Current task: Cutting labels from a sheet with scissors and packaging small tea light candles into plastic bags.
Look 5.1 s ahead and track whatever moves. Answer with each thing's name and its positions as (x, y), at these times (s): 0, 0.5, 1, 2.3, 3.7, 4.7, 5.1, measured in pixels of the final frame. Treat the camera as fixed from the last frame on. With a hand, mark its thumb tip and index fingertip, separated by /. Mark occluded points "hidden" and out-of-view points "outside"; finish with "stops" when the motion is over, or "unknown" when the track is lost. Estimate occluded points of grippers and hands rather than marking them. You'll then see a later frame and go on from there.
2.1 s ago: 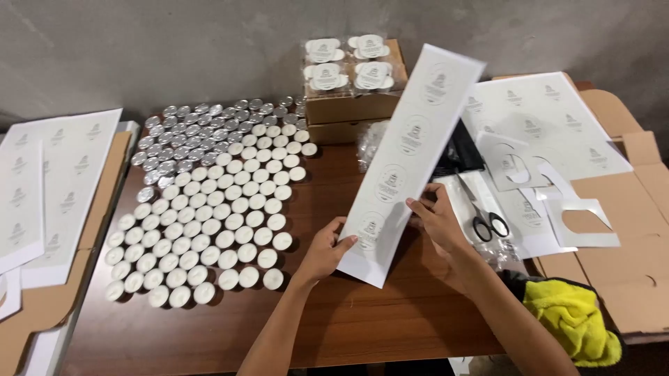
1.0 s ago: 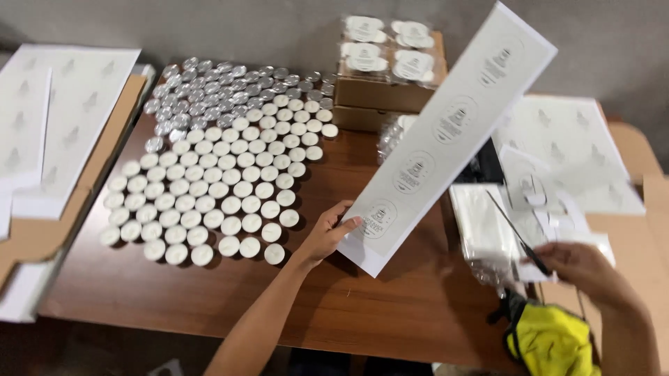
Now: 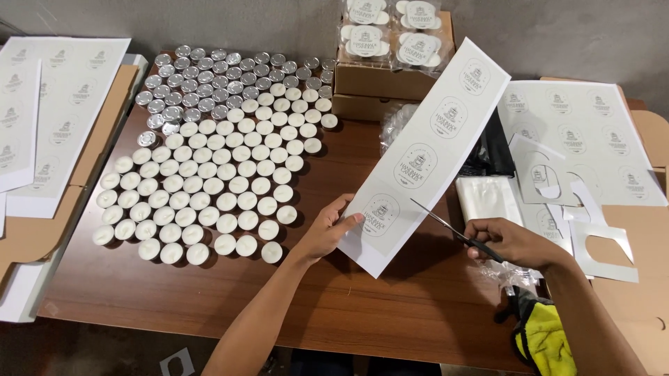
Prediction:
long strip of printed labels: (429, 149) (429, 148) (429, 146) (420, 148) (428, 154) (452, 184) (452, 184)
black-handled scissors: (458, 234) (456, 233) (450, 229) (441, 221) (428, 219) (509, 230) (467, 203)
left hand: (363, 216)/(369, 205) (364, 216)/(371, 204) (365, 217)/(372, 203) (366, 220)/(375, 208) (373, 222)/(381, 215) (365, 217)/(368, 196) (366, 217)/(367, 205)
right hand: (464, 253)/(468, 254) (460, 254)/(470, 253) (453, 248)/(466, 251) (449, 242)/(468, 242) (432, 237)/(440, 242) (509, 249)/(517, 248) (433, 232)/(442, 220)

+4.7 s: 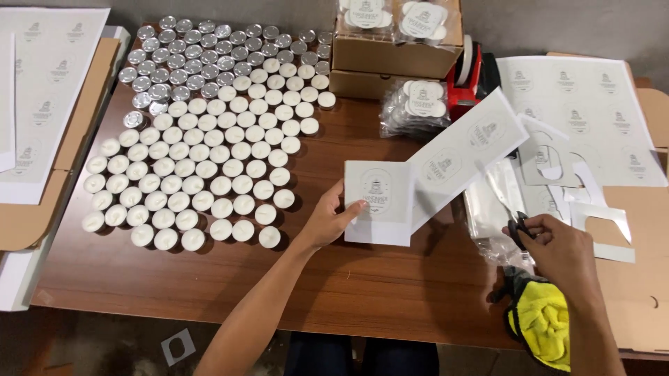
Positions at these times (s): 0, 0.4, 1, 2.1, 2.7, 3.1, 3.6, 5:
black-handled scissors: (510, 214) (468, 187) (479, 183) (384, 225) (383, 221) (386, 222) (388, 219) (391, 217)
single printed label piece: (377, 202) (376, 204) (393, 184) (333, 188) (334, 187) (337, 189) (339, 189) (345, 189)
left hand: (365, 202)/(368, 181) (366, 203)/(367, 190) (349, 201)/(363, 180) (359, 205)/(355, 215) (364, 216)/(348, 201) (364, 223)/(347, 197) (366, 217)/(353, 192) (368, 216)/(358, 186)
right hand: (509, 233)/(517, 232) (434, 216)/(442, 204) (428, 191)/(446, 188) (377, 244)/(381, 255) (370, 243)/(379, 257) (374, 239)/(385, 254) (375, 238)/(388, 253) (378, 237)/(391, 252)

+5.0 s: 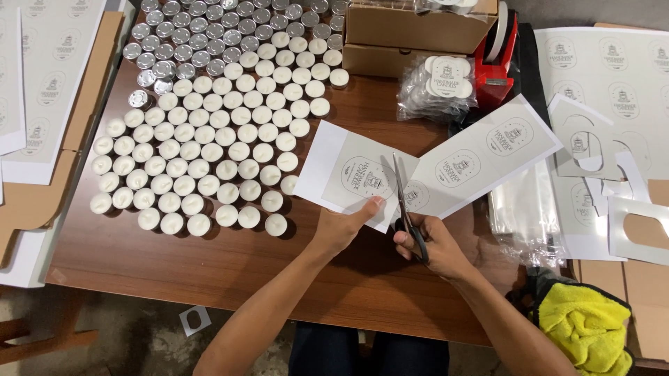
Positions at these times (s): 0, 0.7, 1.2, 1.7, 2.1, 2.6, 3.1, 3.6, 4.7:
single printed label piece: (355, 176) (357, 176) (355, 175) (357, 168) (351, 165) (352, 164) (353, 162) (355, 165) (364, 169)
left hand: (379, 206)/(369, 173) (380, 208)/(368, 171) (375, 212)/(367, 174) (359, 194)/(356, 170) (386, 197)/(373, 179) (381, 196)/(375, 186) (380, 197)/(376, 187) (381, 200)/(379, 193) (388, 203)/(387, 199)

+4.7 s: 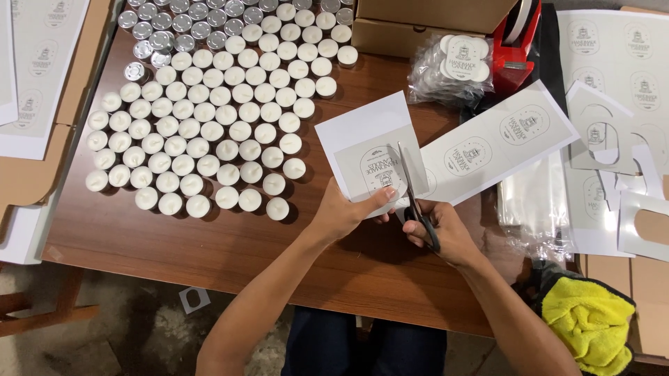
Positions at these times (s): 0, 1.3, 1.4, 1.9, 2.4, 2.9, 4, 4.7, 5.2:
single printed label piece: (372, 153) (379, 158) (379, 158) (380, 161) (379, 165) (379, 167) (384, 151) stops
left hand: (396, 190)/(394, 185) (400, 194)/(399, 186) (401, 198)/(400, 189) (396, 203)/(395, 190) (392, 207)/(391, 195) (385, 200)/(386, 191) (382, 183)/(378, 184) (386, 184)/(384, 187) (385, 188)/(383, 184)
right hand: (394, 220)/(410, 231) (403, 222)/(416, 229) (405, 223)/(418, 230) (407, 226)/(419, 231) (410, 230)/(428, 235) (411, 235)/(431, 235) (395, 227)/(411, 235) stops

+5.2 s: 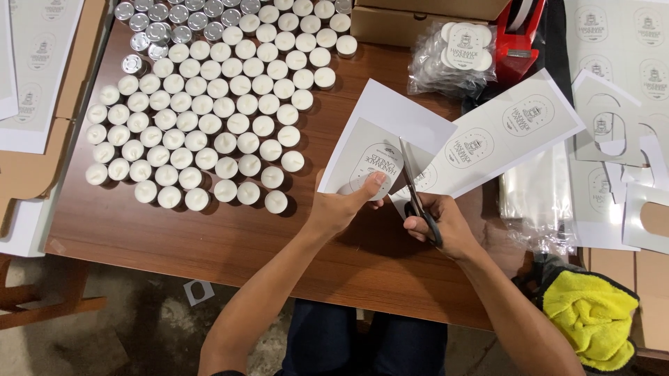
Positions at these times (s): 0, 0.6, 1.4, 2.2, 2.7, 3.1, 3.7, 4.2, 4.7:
single printed label piece: (385, 143) (386, 144) (386, 146) (389, 148) (389, 150) (390, 152) (392, 156) (393, 161) (393, 162)
left hand: (383, 181)/(382, 177) (386, 181)/(384, 180) (384, 185)/(383, 177) (384, 187)/(384, 174) (386, 189)/(384, 178) (384, 194)/(383, 183) (385, 196)/(381, 191) (388, 196)/(383, 191) (390, 198)/(385, 192)
right hand: (399, 220)/(415, 227) (402, 221)/(418, 226) (404, 221)/(422, 226) (409, 224)/(423, 226) (411, 226)/(425, 228) (412, 226)/(426, 228) (413, 228)/(429, 230) (409, 228)/(432, 231) (417, 232)/(435, 233)

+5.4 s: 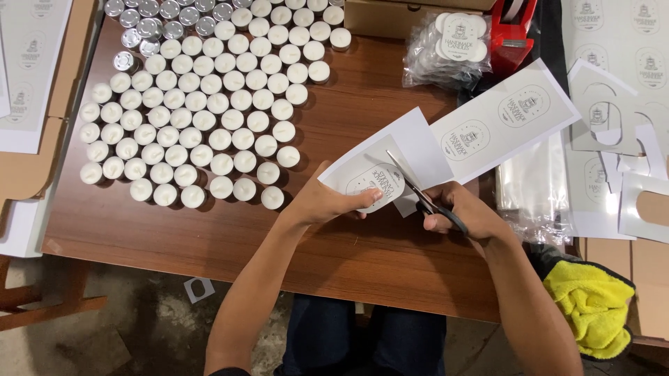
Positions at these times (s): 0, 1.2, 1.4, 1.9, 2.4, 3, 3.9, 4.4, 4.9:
black-handled scissors: (420, 193) (407, 191) (407, 190) (409, 192) (411, 194) (414, 195) (416, 196) (404, 189) (409, 201)
single printed label piece: (389, 161) (378, 157) (376, 158) (379, 162) (380, 166) (384, 169) (386, 172) (384, 157) (357, 151)
left hand: (387, 197)/(381, 186) (387, 176)/(384, 173) (385, 176)/(383, 173) (385, 180)/(384, 175) (385, 183)/(382, 180) (385, 189)/(383, 184) (387, 197)/(383, 190) (383, 167)/(378, 170) (349, 156)/(346, 159)
right hand: (417, 229)/(434, 227) (396, 218)/(412, 223) (394, 218)/(412, 221) (398, 220)/(414, 221) (405, 223)/(420, 219) (408, 225)/(427, 222) (410, 228)/(426, 219) (386, 205)/(411, 228) (407, 224)/(421, 246)

